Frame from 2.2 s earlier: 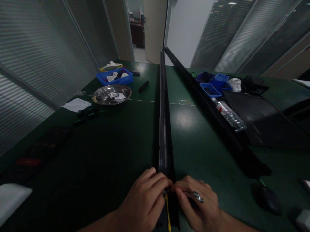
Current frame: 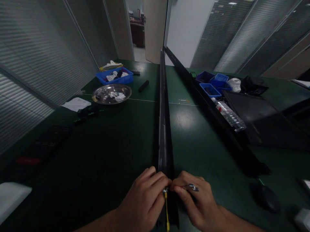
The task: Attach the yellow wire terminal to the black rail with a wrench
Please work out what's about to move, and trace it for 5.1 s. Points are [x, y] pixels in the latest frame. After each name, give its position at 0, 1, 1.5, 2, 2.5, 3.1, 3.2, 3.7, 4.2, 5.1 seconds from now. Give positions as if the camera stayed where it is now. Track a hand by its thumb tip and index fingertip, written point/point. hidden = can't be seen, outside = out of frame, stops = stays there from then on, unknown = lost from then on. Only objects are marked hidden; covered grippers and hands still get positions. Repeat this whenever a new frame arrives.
small silver wrench: [187, 188] [191, 187] [185, 191] [186, 198] [186, 195] [187, 195] [186, 195] [187, 189] [186, 188] [192, 188]
yellow wire with ring terminals: [167, 211] [167, 212] [167, 212] [167, 213] [167, 213] [167, 213] [167, 213] [164, 211] [167, 219] [171, 223]
left hand: [162, 190]/[172, 196] [162, 191]/[173, 196] [162, 190]/[171, 197] [162, 190]/[173, 194] [163, 190]/[173, 199] [162, 192]/[175, 193] [161, 191]/[174, 194] [163, 191]/[174, 195] [166, 190]/[173, 195] [179, 215]/[177, 198]
right hand: [178, 190]/[172, 194] [182, 188]/[175, 192] [176, 192]/[171, 196] [179, 201]/[173, 204] [179, 198]/[172, 201] [179, 198]/[173, 201] [179, 198]/[172, 201] [177, 190]/[171, 192] [177, 197]/[171, 197] [176, 205]/[173, 188]

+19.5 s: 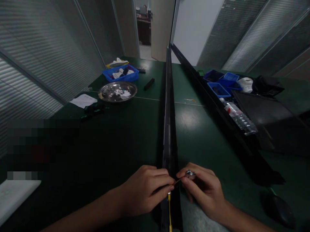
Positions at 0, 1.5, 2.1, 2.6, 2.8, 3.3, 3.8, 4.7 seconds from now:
small silver wrench: [184, 178] [190, 199] [180, 218] [177, 182] [180, 177] [178, 182] [179, 181] [184, 182]
yellow wire with ring terminals: [170, 211] [170, 214] [168, 218] stops
left hand: [173, 188]/[173, 193] [172, 191]/[180, 195] [167, 188]/[174, 198] [171, 193]/[172, 197] [173, 191]/[173, 196] [172, 191]/[176, 193] [172, 189]/[171, 197] [171, 190]/[176, 195]
right hand: [182, 180]/[178, 180] [182, 199]/[179, 202] [174, 220]/[165, 214] [170, 190]/[172, 198] [174, 187]/[173, 193] [174, 188]/[172, 195] [174, 192]/[172, 195] [176, 191]/[176, 193]

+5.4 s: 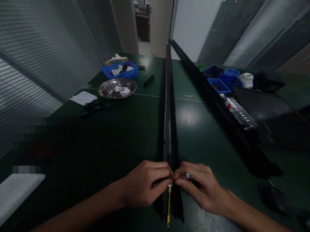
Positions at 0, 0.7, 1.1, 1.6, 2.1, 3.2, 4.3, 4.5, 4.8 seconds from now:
small silver wrench: [185, 176] [187, 181] [187, 191] [184, 196] [185, 166] [178, 176] [183, 168] [183, 170] [185, 172]
right hand: [177, 183]/[174, 184] [175, 193]/[176, 186] [179, 197]/[176, 193] [172, 196]/[175, 196] [178, 174]/[177, 180] [172, 184]/[173, 189] [175, 177]/[178, 184] [176, 179]/[175, 184] [177, 181]/[176, 185]

